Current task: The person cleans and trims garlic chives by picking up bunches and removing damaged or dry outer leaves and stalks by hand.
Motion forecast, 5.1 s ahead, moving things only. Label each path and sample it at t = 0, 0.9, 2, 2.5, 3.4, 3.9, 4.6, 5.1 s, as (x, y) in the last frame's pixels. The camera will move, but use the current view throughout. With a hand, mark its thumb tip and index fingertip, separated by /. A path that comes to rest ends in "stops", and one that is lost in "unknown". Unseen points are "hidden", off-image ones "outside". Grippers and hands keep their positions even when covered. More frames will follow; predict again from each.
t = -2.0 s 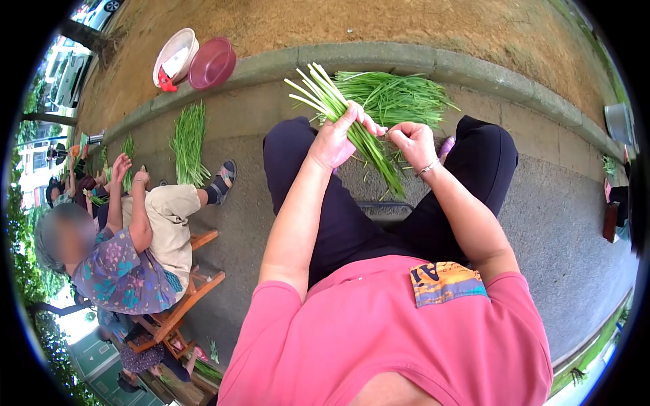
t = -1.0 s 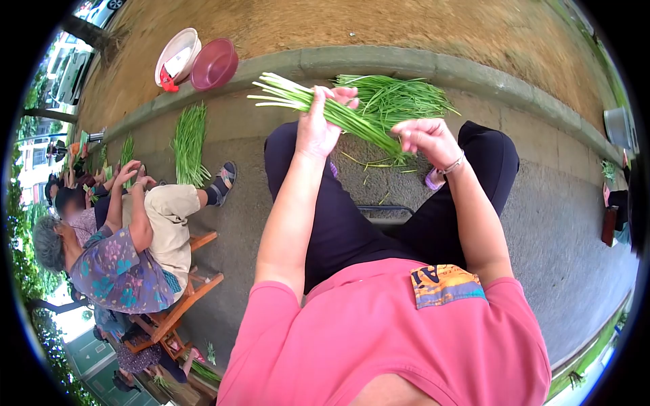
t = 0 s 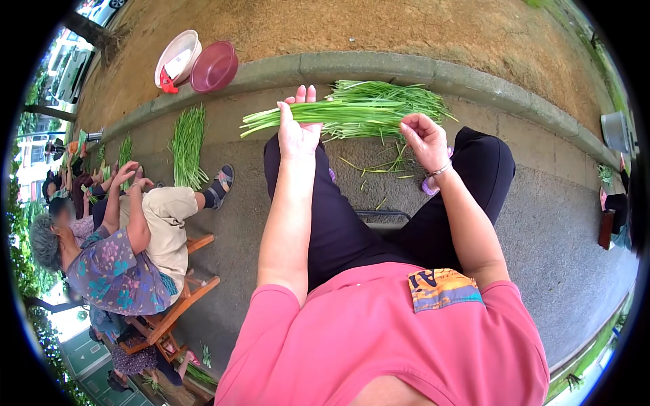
bunch of garlic chives: (330, 113) (326, 118) (330, 122) (332, 115) (338, 114) (341, 114) (340, 121) (341, 127)
left hand: (277, 103)/(291, 99) (290, 99)/(304, 99) (294, 100)/(309, 104) (279, 100)/(294, 100) unknown
right hand: (401, 127)/(403, 126) (388, 138)/(391, 136) (400, 126)/(396, 134) (380, 167)/(371, 169) (418, 152)/(408, 155) (430, 120)/(427, 115) (431, 118)/(430, 122) (444, 107)/(439, 109)

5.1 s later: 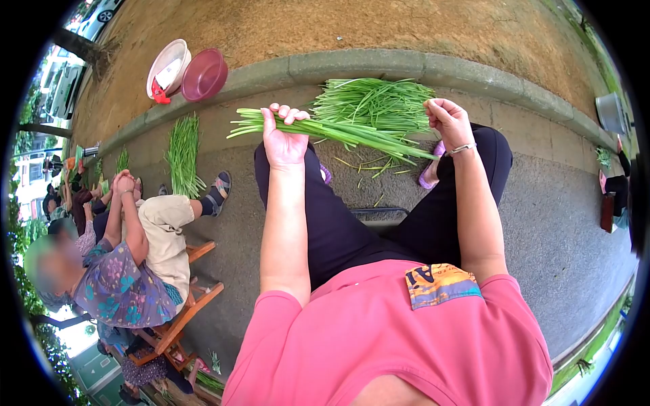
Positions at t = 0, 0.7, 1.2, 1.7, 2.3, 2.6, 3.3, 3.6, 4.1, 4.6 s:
bunch of garlic chives: (327, 130) (322, 121) (323, 122) (324, 121) (324, 120) (322, 116) (320, 110) (321, 109) (325, 111) (321, 115)
right hand: (431, 102)/(425, 104) (425, 163)/(416, 161) (417, 133)/(415, 125) (411, 129)/(412, 132) (418, 111)/(414, 116) (415, 135)/(405, 135) (400, 134)/(396, 128) (403, 125)/(398, 112) (392, 126)/(391, 114) (391, 127)/(391, 124)

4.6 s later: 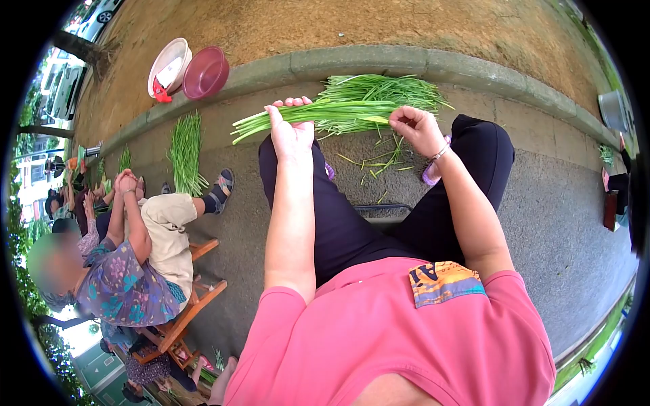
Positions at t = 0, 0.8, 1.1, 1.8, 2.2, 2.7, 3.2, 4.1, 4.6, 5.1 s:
left hand: (263, 108)/(280, 104) (266, 107)/(282, 104) (268, 108)/(285, 105) (265, 109)/(283, 107) (266, 109)/(283, 106) (267, 108)/(285, 105) (268, 107)/(284, 104) (279, 105)/(296, 105) stops
right hand: (392, 123)/(391, 121) (383, 137)/(378, 146) (385, 134)/(385, 146) (386, 162)/(376, 152) (394, 124)/(396, 118) (391, 133)/(391, 130) (384, 141)/(383, 138) (386, 127)/(382, 132) (380, 150)/(380, 150) (389, 129)/(386, 134)

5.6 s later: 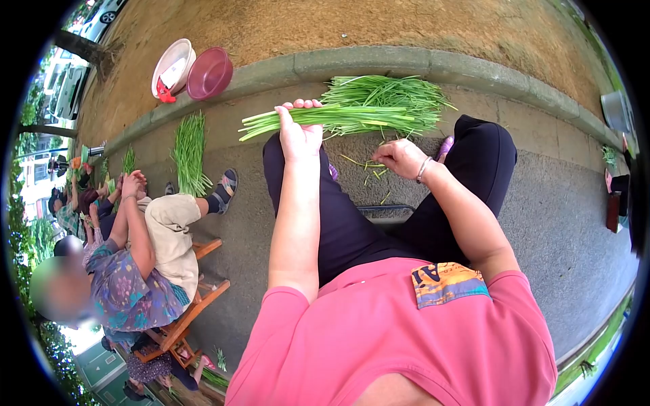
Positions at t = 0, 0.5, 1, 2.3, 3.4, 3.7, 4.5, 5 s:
bunch of garlic chives: (328, 115) (330, 111) (326, 106) (336, 118) (338, 122) (338, 123) (339, 134) (340, 136)
left hand: (273, 108)/(289, 106) (272, 106)/(290, 104) (267, 107)/(281, 105) (260, 105)/(268, 111) (258, 108)/(267, 115) (259, 110)/(267, 117) (264, 109)/(275, 118) (269, 111)/(278, 120)
right hand: (379, 159)/(375, 157) (382, 157)/(382, 154) (390, 135)/(389, 137) (428, 115)/(424, 108) (437, 111)/(432, 113) (448, 115)/(444, 130) (445, 105)/(445, 114) (452, 102)/(451, 112)

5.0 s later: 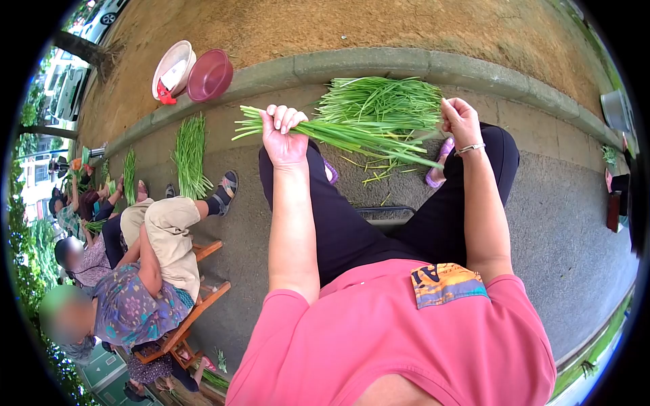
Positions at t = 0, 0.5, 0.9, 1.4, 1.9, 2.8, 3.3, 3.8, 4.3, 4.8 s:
right hand: (442, 99)/(441, 109) (417, 135)/(416, 136) (429, 130)/(424, 129) (431, 111)/(426, 107) (396, 150)/(393, 143) (403, 128)/(403, 126) (424, 111)/(421, 112) (407, 146)/(402, 141) (392, 148)/(388, 144) (397, 137)/(393, 138)

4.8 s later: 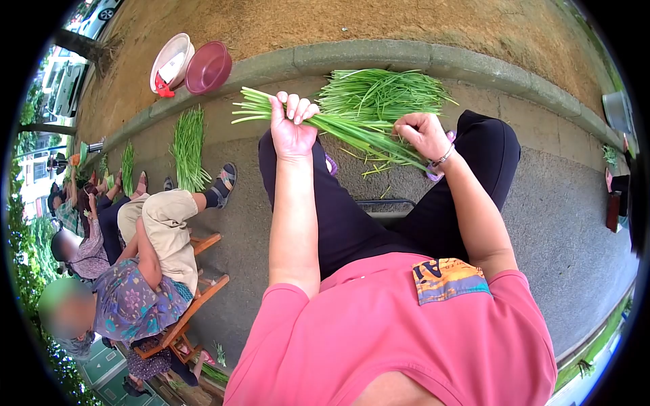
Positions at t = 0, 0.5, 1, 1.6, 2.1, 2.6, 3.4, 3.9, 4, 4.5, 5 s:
bunch of garlic chives: (333, 124) (326, 111) (325, 109) (326, 111) (325, 113) (326, 114) (328, 116) (332, 117) (331, 117) (332, 109) (333, 114)
left hand: (271, 96)/(283, 103) (265, 101)/(280, 100) (266, 102)/(281, 100) (272, 100)/(289, 99) (279, 97)/(295, 98) (283, 96)/(299, 98) (283, 98)/(299, 101) (285, 98)/(300, 102) (284, 98)/(298, 102) (271, 101)/(282, 98) (276, 100)/(287, 99)
right hand: (401, 128)/(396, 129) (423, 125)/(411, 125) (387, 143)/(383, 139) (385, 130)/(387, 124) (379, 133)/(377, 135) (375, 138)/(377, 145) (388, 118)/(385, 126) (418, 99)/(412, 103) (425, 96)/(415, 98) (396, 160)/(389, 160) (392, 172)/(383, 162)

